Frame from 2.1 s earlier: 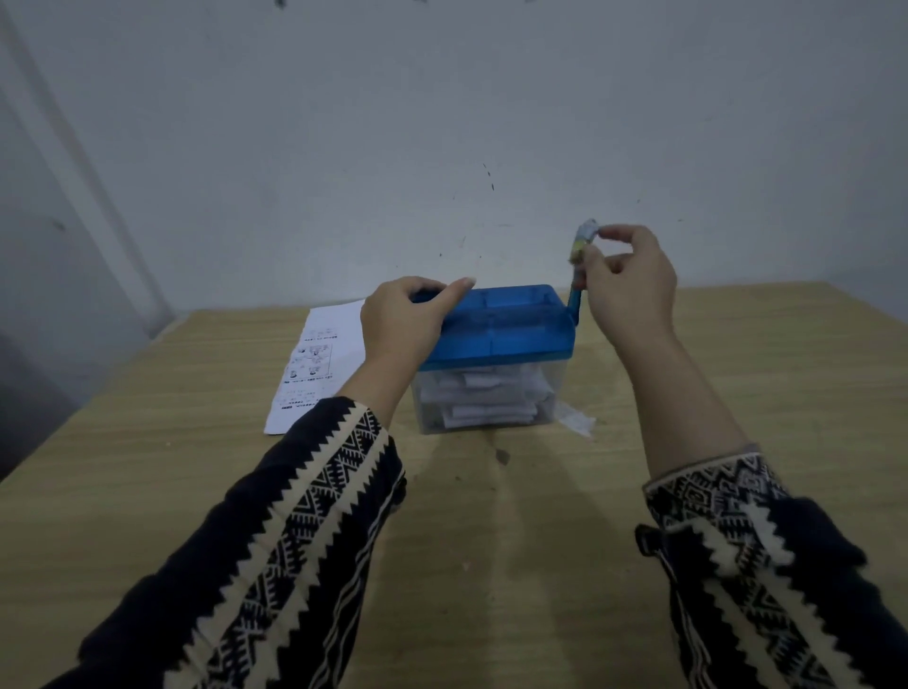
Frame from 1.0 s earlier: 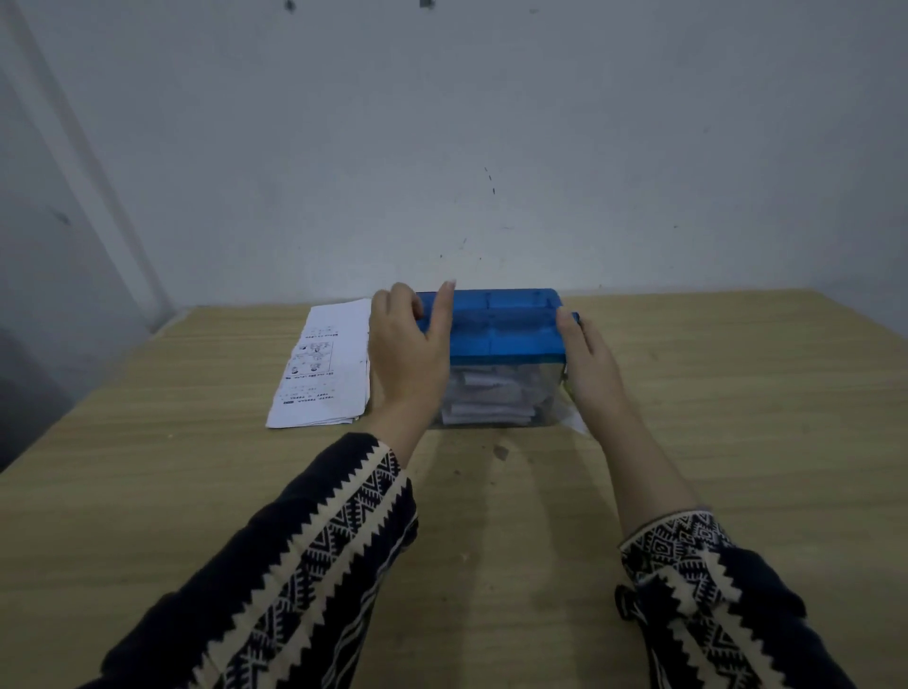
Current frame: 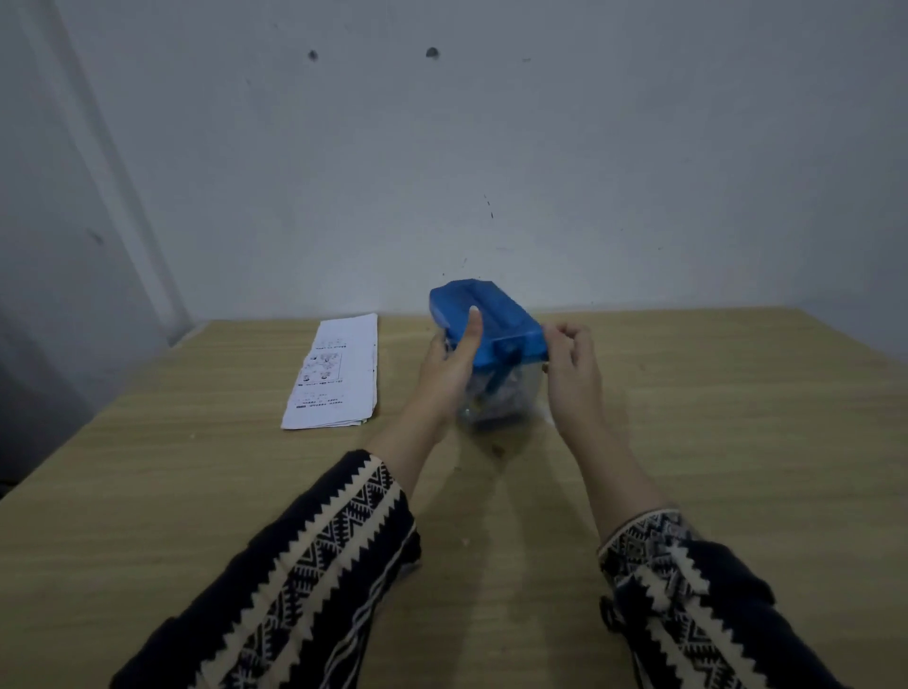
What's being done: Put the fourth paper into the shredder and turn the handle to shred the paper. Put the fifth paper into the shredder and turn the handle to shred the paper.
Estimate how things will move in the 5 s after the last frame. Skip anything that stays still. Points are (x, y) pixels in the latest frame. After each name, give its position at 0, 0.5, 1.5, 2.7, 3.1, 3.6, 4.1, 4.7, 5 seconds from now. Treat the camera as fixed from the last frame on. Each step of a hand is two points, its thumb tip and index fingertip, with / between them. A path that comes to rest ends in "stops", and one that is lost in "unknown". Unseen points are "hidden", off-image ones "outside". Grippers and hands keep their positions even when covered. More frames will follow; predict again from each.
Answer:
manual paper shredder with blue lid: (491, 355) (470, 356) (455, 335) stops
white paper strip with printed pictures: (336, 369) (336, 369) (338, 362) (335, 357) (337, 329) (378, 232) (442, 243) (443, 264) (447, 261)
left hand: (478, 307)/(471, 328) (452, 304)/(396, 307) (358, 394)/(293, 402) (356, 387)/(351, 402) (304, 319)/(315, 335) (349, 221)/(364, 225) (417, 256)/(428, 256) (418, 258)/(428, 266) (412, 256)/(423, 268)
right hand: (549, 326)/(547, 333) (501, 336)/(490, 352) (459, 330)/(493, 297) (458, 330)/(493, 298) (458, 331)/(494, 298) (459, 332)/(493, 301) (459, 331)/(492, 300) (486, 269)/(500, 277) (474, 253)/(483, 274)

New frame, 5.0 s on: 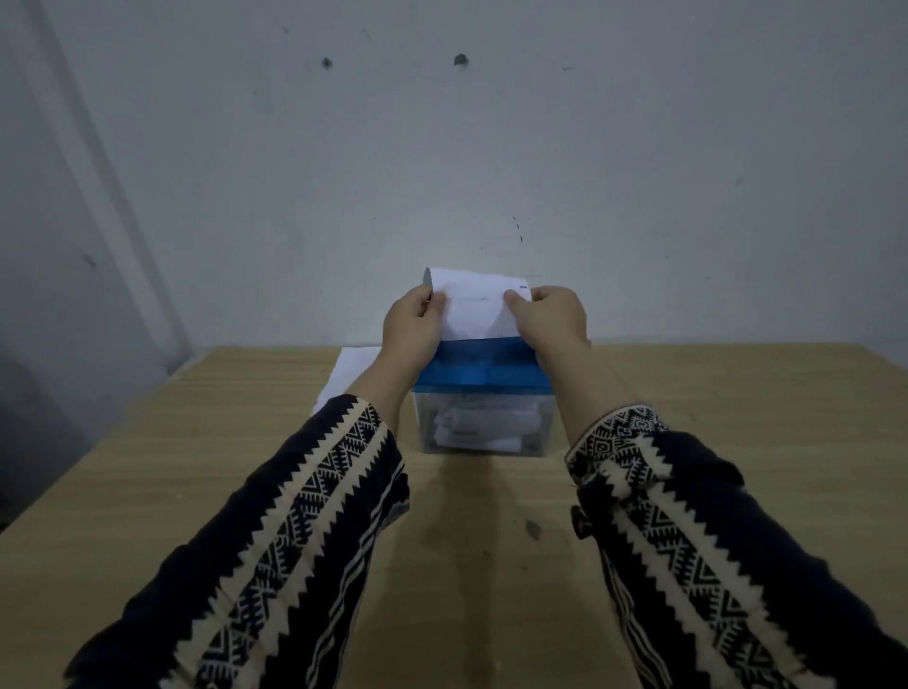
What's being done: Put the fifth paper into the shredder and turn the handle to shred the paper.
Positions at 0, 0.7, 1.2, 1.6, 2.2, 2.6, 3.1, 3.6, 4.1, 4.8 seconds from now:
taped shredder crank handle: hidden hidden (402, 399) (404, 359) (408, 298) (402, 288) (381, 325) (401, 373) (406, 381) (401, 389)
white paper strip with printed pictures: (477, 301) (489, 311) (486, 312) (487, 317) (486, 321) stops
left hand: (435, 290)/(447, 303) (416, 307)/(424, 315) (413, 319)/(402, 373) (432, 308)/(434, 340) (431, 310)/(392, 290) (419, 266)/(419, 310) (388, 297)/(411, 326) (393, 369)/(401, 409) (392, 373)/(414, 397) (422, 299)/(418, 373)
right hand: (506, 287)/(515, 311) (530, 311)/(540, 336) (532, 308)/(528, 325) (540, 314)/(536, 338) (543, 308)/(532, 325) (559, 301)/(533, 311) (555, 304)/(533, 314) (548, 304)/(534, 336) (541, 306)/(538, 346) (537, 305)/(529, 340)

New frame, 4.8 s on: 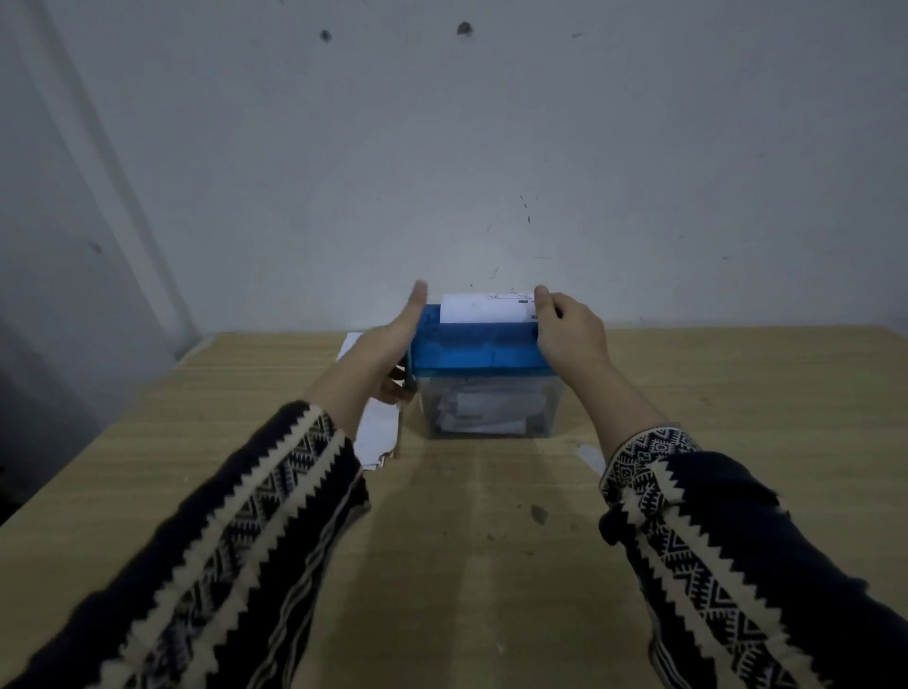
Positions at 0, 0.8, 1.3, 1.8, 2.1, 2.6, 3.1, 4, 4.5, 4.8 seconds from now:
taped shredder crank handle: (404, 372) (405, 372) (399, 278) (383, 352) (406, 366) (409, 375) (400, 277) (395, 369) (406, 372) (408, 368)
white paper strip with printed pictures: (488, 308) (486, 310) (485, 309) (486, 306) (488, 307) (488, 305) (487, 299) (485, 289) (486, 281) (490, 270)
left hand: (424, 280)/(421, 357) (446, 308)/(415, 363) (429, 298)/(410, 305) (389, 312)/(410, 339) (396, 366)/(413, 377) (383, 335)/(423, 367) (421, 285)/(409, 293) (396, 354)/(393, 356) (402, 371)/(401, 390) (403, 357)/(413, 397)
right hand: (543, 286)/(535, 322) (539, 286)/(532, 322) (537, 285)/(533, 320) (539, 283)/(545, 329) (539, 284)/(546, 329) (536, 284)/(529, 318) (534, 282)/(526, 312) (532, 285)/(537, 326) (531, 285)/(526, 307) (531, 283)/(526, 306)

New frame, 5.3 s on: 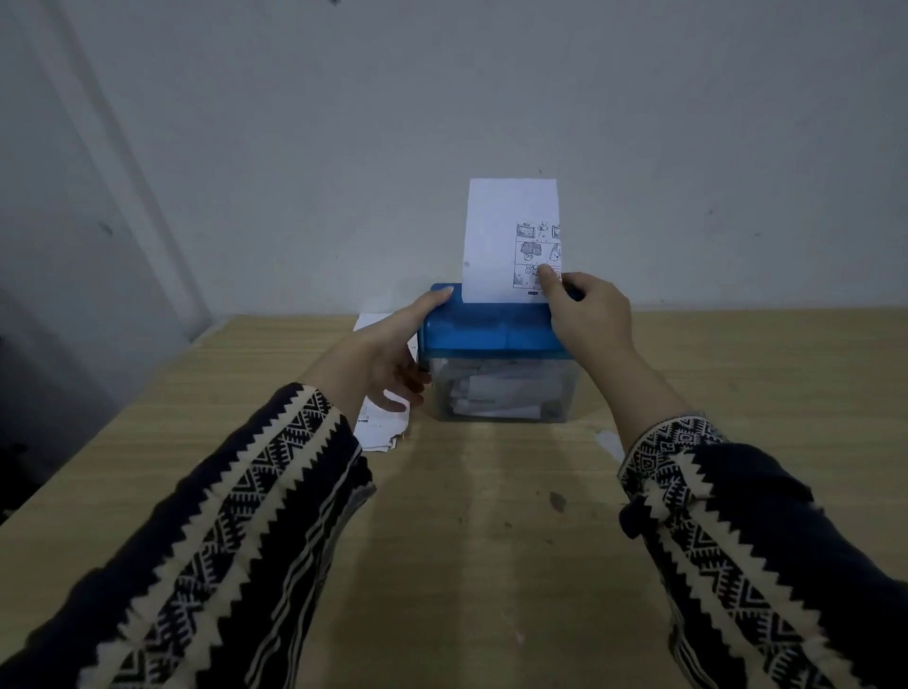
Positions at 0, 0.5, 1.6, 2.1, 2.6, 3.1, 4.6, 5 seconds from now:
taped shredder crank handle: (423, 365) (420, 279) (407, 296) (412, 319) (416, 339) (420, 355) (398, 342) (420, 358)
white paper strip with printed pictures: (512, 241) (511, 244) (505, 255) (509, 261) (508, 260) (510, 259) (508, 279) (506, 286)
left hand: (453, 293)/(432, 379) (449, 294)/(448, 300) (431, 257)/(414, 306) (405, 316)/(409, 313) (411, 341)/(406, 327) (415, 362)/(427, 349) (412, 292)/(421, 318) (408, 355)/(401, 376)
right hand: (545, 263)/(544, 288) (540, 265)/(551, 301) (538, 261)/(543, 286) (540, 263)/(543, 287) (539, 263)/(541, 291) (534, 267)/(550, 308) (528, 261)/(557, 305) (528, 264)/(570, 313)

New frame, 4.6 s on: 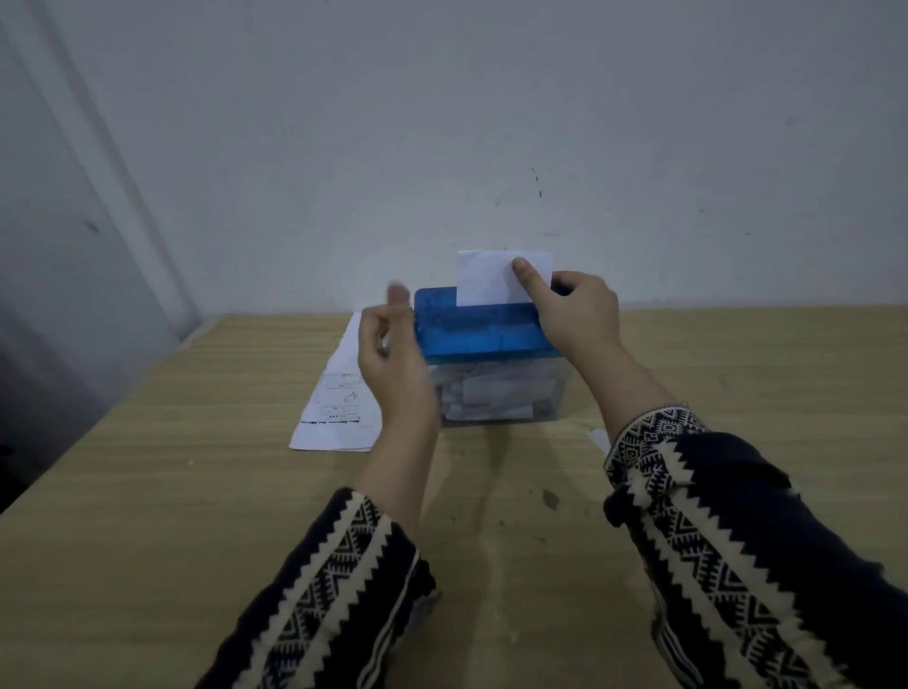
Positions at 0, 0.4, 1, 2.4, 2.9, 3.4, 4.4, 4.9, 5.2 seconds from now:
taped shredder crank handle: (389, 341) (411, 357) (410, 363) (412, 366) (408, 355) (406, 267) (400, 347) (408, 353) (411, 357)
left hand: (402, 290)/(411, 316) (400, 354)/(393, 375) (437, 282)/(444, 319) (394, 354)/(413, 377) (436, 281)/(439, 313) (421, 284)/(389, 262) (429, 311)/(419, 325) (412, 369)/(414, 352) (394, 360)/(411, 376)
right hand: (519, 259)/(548, 304) (519, 262)/(561, 311) (513, 264)/(549, 305) (517, 260)/(526, 281) stops

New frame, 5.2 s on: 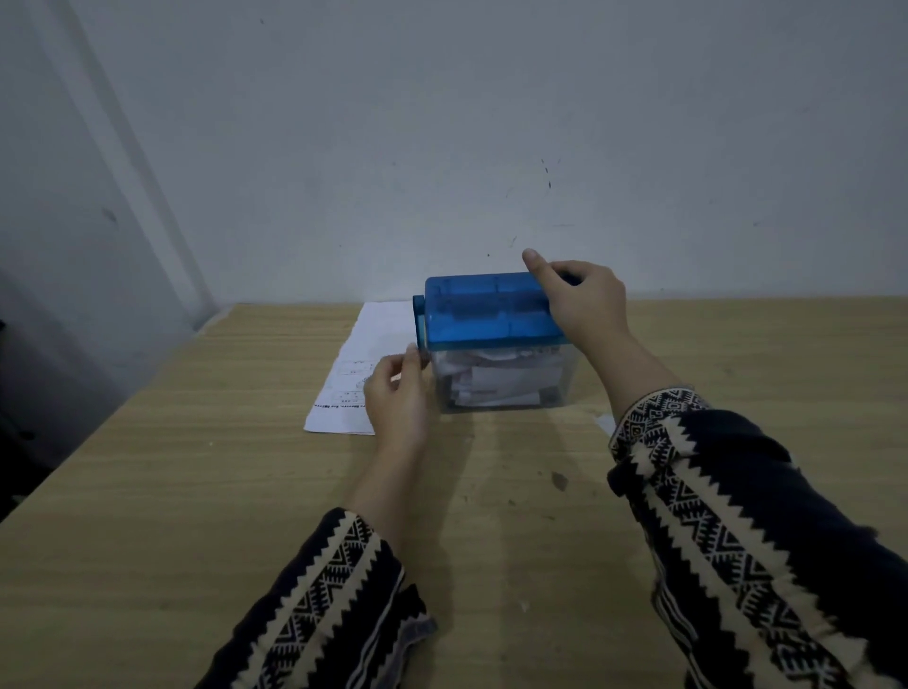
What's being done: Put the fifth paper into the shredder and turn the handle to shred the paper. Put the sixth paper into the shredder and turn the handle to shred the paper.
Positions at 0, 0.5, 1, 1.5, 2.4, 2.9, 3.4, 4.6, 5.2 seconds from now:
taped shredder crank handle: (423, 344) (423, 352) (423, 352) (423, 352) (423, 352) hidden hidden (423, 345) (420, 276)
white paper strip with faint print: (359, 364) (375, 352) (370, 355) (368, 329) (490, 239) (496, 246) (505, 257) (499, 266) (498, 266)
left hand: (408, 346)/(424, 361) (422, 386)/(378, 384) (401, 388)/(384, 395) (338, 309)/(348, 318) (439, 221)/(445, 230) (441, 224)/(446, 242) (446, 219)/(445, 252) (461, 284)/(450, 315) (455, 280)/(442, 294)
right hand: (529, 249)/(536, 270) (529, 251)/(535, 270) (529, 250)/(537, 269) (530, 252)/(539, 269) (547, 243)/(537, 277) (535, 233)/(535, 245) (543, 242)/(545, 258) (544, 245)/(548, 270) (549, 237)/(550, 275)

